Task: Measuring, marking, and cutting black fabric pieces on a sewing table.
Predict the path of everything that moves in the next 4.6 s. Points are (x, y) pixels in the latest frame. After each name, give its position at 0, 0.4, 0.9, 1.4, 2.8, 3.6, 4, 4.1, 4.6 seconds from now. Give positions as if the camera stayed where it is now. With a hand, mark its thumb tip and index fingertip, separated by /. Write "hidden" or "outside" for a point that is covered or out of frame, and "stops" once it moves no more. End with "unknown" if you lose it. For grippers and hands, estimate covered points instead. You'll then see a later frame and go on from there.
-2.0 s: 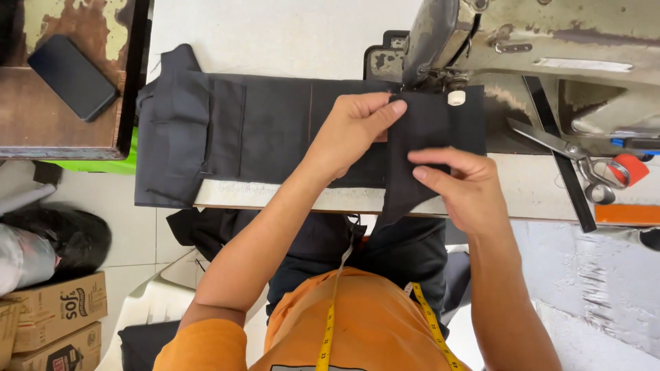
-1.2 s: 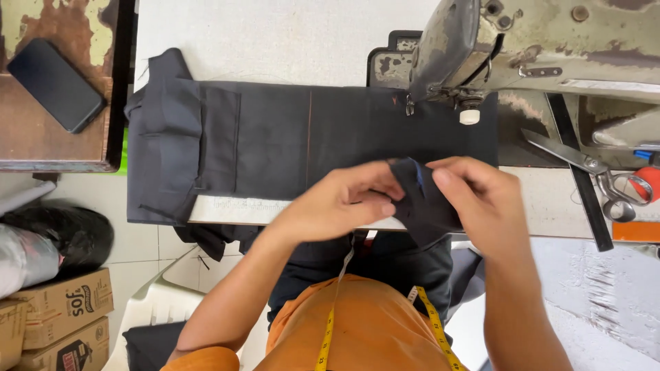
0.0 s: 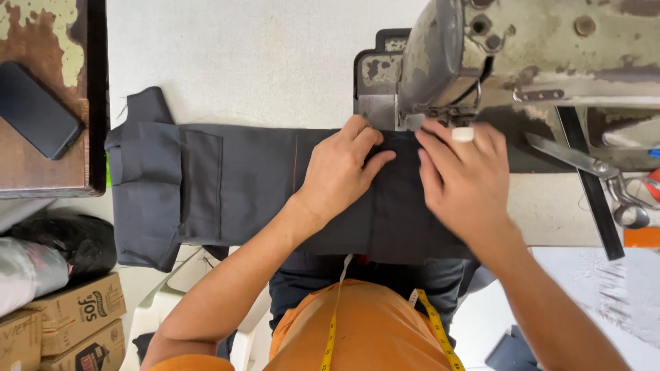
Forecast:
large black fabric panel with pocket strip: (263, 188) (263, 187) (259, 186) (256, 184) (273, 165) (274, 174) (272, 177) (273, 175) (275, 169)
small black fabric piece: (402, 198) (410, 193) (406, 192) (408, 189) (428, 172) (428, 183) (428, 184) (429, 182) (429, 177)
left hand: (391, 151)/(378, 143) (391, 145)/(384, 136) (387, 204)/(382, 163) (388, 204)/(383, 161) (406, 184)/(405, 137) (384, 275)/(386, 246) (381, 271)/(385, 248) (381, 270)/(386, 247) (336, 236)/(332, 207)
right hand: (413, 159)/(411, 143) (380, 226)/(387, 186) (403, 219)/(404, 186) (408, 213)/(413, 178) (458, 117)/(493, 145) (401, 250)/(400, 232) (403, 239)/(401, 235) (402, 237)/(401, 235) (391, 251)/(392, 235)

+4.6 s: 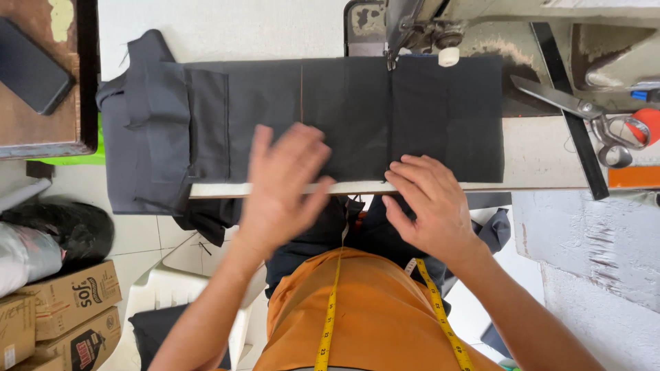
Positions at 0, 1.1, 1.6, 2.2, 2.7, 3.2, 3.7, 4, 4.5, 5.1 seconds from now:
large black fabric panel with pocket strip: (268, 118) (269, 46) (269, 19) (264, 4) (256, 2) (197, 37) (207, 60) (207, 61) (189, 123) (232, 98)
small black fabric piece: (419, 115) (418, 67) hidden hidden hidden hidden hidden hidden hidden (385, 95)
metal tailor's scissors: (587, 111) (587, 111) (587, 111) (587, 111) (587, 111) (566, 131) (352, 135) (360, 141) (541, 98) (552, 81)
left hand: (330, 180)/(325, 147) (277, 64)/(241, 16) (277, 34)/outside outside (396, 13)/outside outside (297, 6)/outside (295, 11)/outside (327, 159)/(330, 106) (391, 113)/(388, 43)
right hand: (384, 193)/(385, 176) (375, 136)/(387, 104) (382, 115)/(395, 78) unknown

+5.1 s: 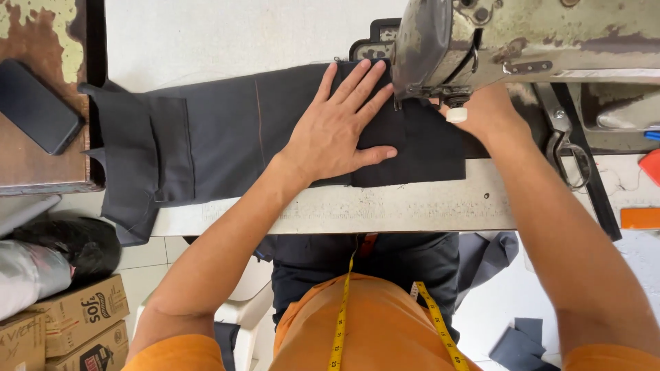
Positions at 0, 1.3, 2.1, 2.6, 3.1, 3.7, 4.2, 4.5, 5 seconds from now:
large black fabric panel with pocket strip: (237, 139) (207, 135) (178, 162) (182, 158) (179, 161) outside (283, 34) (281, 164) (278, 154)
metal tailor's scissors: (560, 124) (560, 142) (389, 226) (375, 214) (335, 214) (492, 194) (518, 148) (501, 160) (501, 160)
left hand: (396, 156)/(392, 86) (361, 129)/(360, 65) (315, 174)/(307, 153) (334, 176)/(310, 153) (279, 155)/(289, 155) outside (348, 146)/(366, 96) (346, 305)/(366, 249) (247, 204)/(239, 208)
right hand: (434, 100)/(441, 71) (553, 181)/(574, 153) (425, 246)/(397, 225) (387, 241)/(373, 202) (355, 227)/(330, 203) (476, 236)/(497, 197) (506, 188)/(516, 152) (422, 198)/(427, 181) (344, 194)/(350, 185)

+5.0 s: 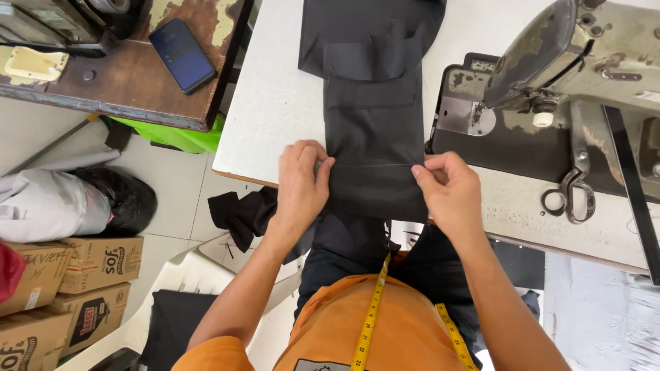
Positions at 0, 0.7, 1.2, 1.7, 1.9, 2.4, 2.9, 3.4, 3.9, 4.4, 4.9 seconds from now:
large black fabric panel with pocket strip: (373, 124) (371, 126) (371, 126) (370, 123) (368, 116) outside (375, 91) (372, 72) (390, 72) (381, 76) (381, 84)
left hand: (332, 161)/(324, 163) (330, 168)/(330, 150) (327, 168)/(331, 156) (323, 157)/(326, 152) (318, 148)/(320, 145) unknown
right hand: (419, 171)/(426, 165) (415, 172)/(415, 156) (417, 173)/(417, 158) (418, 164)/(417, 153) (424, 149)/(423, 148) outside/(505, 11) (396, 191)/(398, 177) (321, 133)/(336, 90) (339, 161)/(356, 114) (338, 163)/(355, 115) (331, 173)/(354, 128)

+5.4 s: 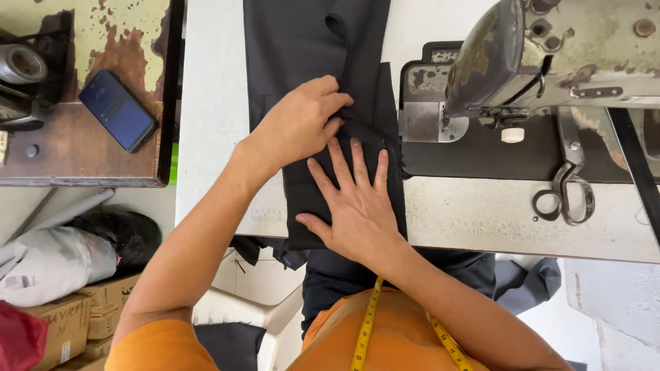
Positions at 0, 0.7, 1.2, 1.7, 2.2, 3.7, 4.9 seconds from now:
large black fabric panel with pocket strip: (330, 113) (329, 112) (333, 112) (340, 115) (383, 139) (392, 192) (388, 150)
left hand: (345, 122)/(350, 101) (369, 135)/(353, 108) (387, 105)/(371, 113) (383, 105)/(381, 107) (432, 140)/(430, 137) unknown
right hand: (298, 215)/(311, 159) (300, 213)/(312, 161) (305, 210)/(318, 167) (320, 228)/(326, 192) (422, 302)/(415, 283) (437, 267)/(420, 280) (432, 267)/(414, 282)

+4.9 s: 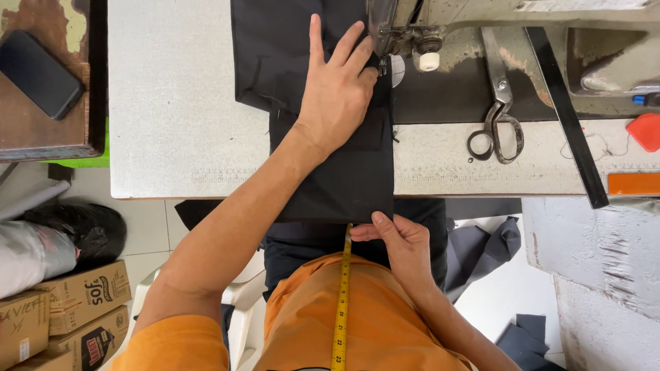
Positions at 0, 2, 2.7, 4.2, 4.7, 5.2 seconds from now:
large black fabric panel with pocket strip: (325, 98) (326, 75) (321, 84) (315, 67) stops
left hand: (369, 67)/(365, 80) (388, 116)/(378, 63) (375, 96)/(375, 106) (371, 122)/(374, 68) (372, 130)/(377, 72) (383, 130)/(374, 64)

